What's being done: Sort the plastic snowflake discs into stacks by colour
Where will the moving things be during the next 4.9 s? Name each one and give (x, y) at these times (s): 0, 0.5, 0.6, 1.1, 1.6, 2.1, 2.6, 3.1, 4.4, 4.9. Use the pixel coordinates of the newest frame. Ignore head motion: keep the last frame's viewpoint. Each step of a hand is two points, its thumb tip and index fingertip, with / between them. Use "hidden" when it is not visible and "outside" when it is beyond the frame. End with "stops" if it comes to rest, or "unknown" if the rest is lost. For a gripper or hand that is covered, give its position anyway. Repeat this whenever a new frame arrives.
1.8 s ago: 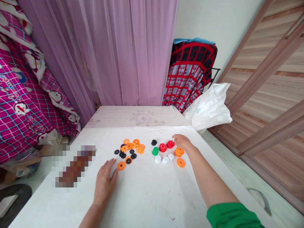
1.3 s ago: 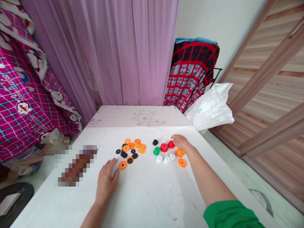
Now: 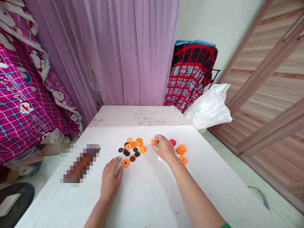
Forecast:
orange snowflake disc: (154, 142) (185, 158) (185, 158) (183, 159) (183, 159) (184, 160) hidden hidden hidden hidden
orange snowflake disc: hidden hidden hidden hidden (145, 148) (141, 150) (185, 159) stops
orange snowflake disc: hidden hidden hidden hidden hidden hidden (144, 151) (144, 151) (147, 159) (146, 164)
right hand: (154, 145)/(155, 139) (185, 162)/(186, 155) (185, 162)/(185, 155) (184, 162)/(183, 156) (167, 152)/(165, 153) (143, 152)/(142, 149) (186, 162)/(187, 158) (184, 162)/(183, 160) (150, 157)/(147, 156) (146, 166)/(144, 159)

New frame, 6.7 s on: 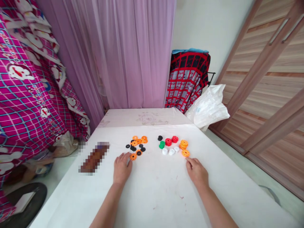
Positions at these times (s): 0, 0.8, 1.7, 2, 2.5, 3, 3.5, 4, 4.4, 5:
orange snowflake disc: (139, 152) (139, 152) (151, 154) (178, 154) (186, 151) (186, 153) (186, 153) hidden hidden hidden
orange snowflake disc: (133, 156) (132, 158) (134, 159) (140, 161) (140, 161) (140, 161) (141, 163) (186, 150) (186, 152) (186, 153)
left hand: (129, 161)/(131, 155) (132, 161)/(134, 156) (134, 162)/(132, 149) (139, 163)/(138, 151) (138, 163)/(138, 152) (138, 163)/(138, 151) (128, 158)/(126, 150) stops
right hand: (189, 163)/(185, 160) (149, 157)/(146, 157) (151, 157)/(150, 149) (178, 157)/(181, 151) (186, 153)/(187, 146) (168, 161)/(164, 161) (142, 166)/(140, 160) (186, 152)/(190, 145) (187, 152)/(189, 146) (140, 140)/(138, 135)

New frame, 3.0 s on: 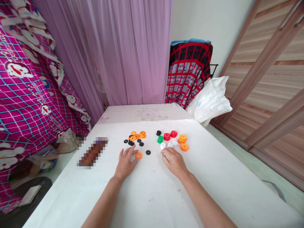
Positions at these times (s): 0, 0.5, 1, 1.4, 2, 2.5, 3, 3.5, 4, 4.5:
orange snowflake disc: (138, 156) (139, 157) (185, 145) (184, 146) (184, 147) (184, 147) (184, 147) (184, 147) hidden hidden
orange snowflake disc: hidden hidden hidden hidden hidden hidden (146, 144) (144, 142) (183, 142) (185, 146)
left hand: (136, 158)/(136, 146) (125, 152)/(124, 144) (127, 152)/(124, 144) (126, 153)/(124, 145) (125, 152)/(124, 145) (124, 153)/(124, 146) (128, 154)/(132, 150) stops
right hand: (165, 155)/(161, 155) (139, 160)/(138, 154) (184, 147)/(188, 139) (186, 147)/(188, 140) (138, 135)/(136, 130) (130, 148)/(130, 142) (152, 143)/(146, 143) (145, 146)/(142, 141) (180, 144)/(182, 140) (184, 147)/(186, 145)

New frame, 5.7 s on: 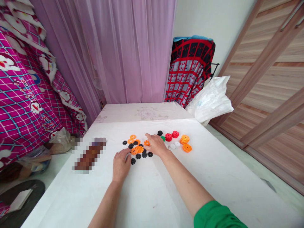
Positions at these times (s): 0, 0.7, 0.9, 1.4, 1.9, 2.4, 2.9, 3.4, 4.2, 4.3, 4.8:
orange snowflake disc: (147, 143) (188, 145) (187, 146) (187, 147) (187, 147) hidden hidden hidden hidden hidden hidden
orange snowflake disc: hidden hidden hidden (139, 149) (138, 148) (173, 141) (188, 145) (188, 145) (187, 147) (187, 147) hidden
orange snowflake disc: hidden hidden hidden hidden hidden (134, 150) (134, 150) (134, 150) (137, 148) (144, 147) (189, 145)
left hand: (128, 155)/(132, 151) (129, 154)/(131, 151) (129, 154)/(131, 151) (128, 155)/(131, 150) (130, 156)/(132, 149) (131, 156)/(131, 149) (130, 155)/(130, 149) (126, 154)/(129, 149) (121, 154)/(124, 147) (122, 154)/(124, 148) (124, 153)/(124, 147)
right hand: (147, 146)/(145, 136) (187, 147)/(188, 144) (190, 147)/(189, 145) (146, 148)/(144, 146) (139, 152)/(139, 148) (173, 145)/(173, 141) (188, 147)/(189, 144) (180, 142)/(176, 141) (137, 151)/(137, 148) (145, 149)/(145, 146) (191, 147)/(189, 145)

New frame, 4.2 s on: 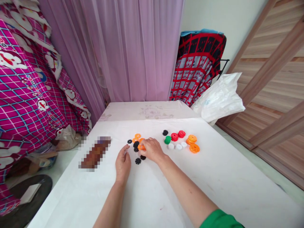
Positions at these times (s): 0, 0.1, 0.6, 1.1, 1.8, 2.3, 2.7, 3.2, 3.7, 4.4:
orange snowflake disc: (142, 147) (149, 146) (196, 146) (195, 147) (194, 148) (194, 148) hidden hidden hidden hidden
orange snowflake disc: (138, 136) (138, 136) (138, 136) (138, 136) (141, 137) (143, 138) (179, 137) (195, 145) stops
right hand: (142, 151)/(142, 147) (150, 149)/(150, 145) (199, 148)/(196, 145) (199, 142)/(195, 142) (140, 141)/(133, 142) (144, 140)/(142, 134) (180, 141)/(178, 138) (196, 148)/(194, 145) (175, 140)/(171, 141) (146, 141)/(147, 136)

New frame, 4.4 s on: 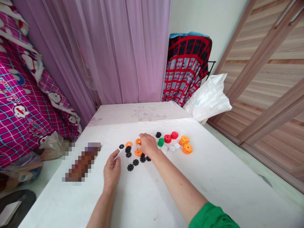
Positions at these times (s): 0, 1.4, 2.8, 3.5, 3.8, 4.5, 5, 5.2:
orange snowflake disc: (139, 142) (188, 148) hidden hidden hidden hidden hidden hidden
orange snowflake disc: (129, 144) (129, 144) (188, 145) (188, 148) (188, 148) hidden hidden hidden
orange snowflake disc: (138, 153) (138, 153) (138, 153) (138, 153) (137, 152) (190, 144) (189, 146) (189, 147)
right hand: (139, 145)/(140, 139) (142, 144)/(138, 143) (190, 148)/(188, 145) (145, 153)/(142, 152) (138, 154)/(137, 150) (190, 145)/(193, 133) (190, 146)/(189, 138) (180, 155)/(175, 155)

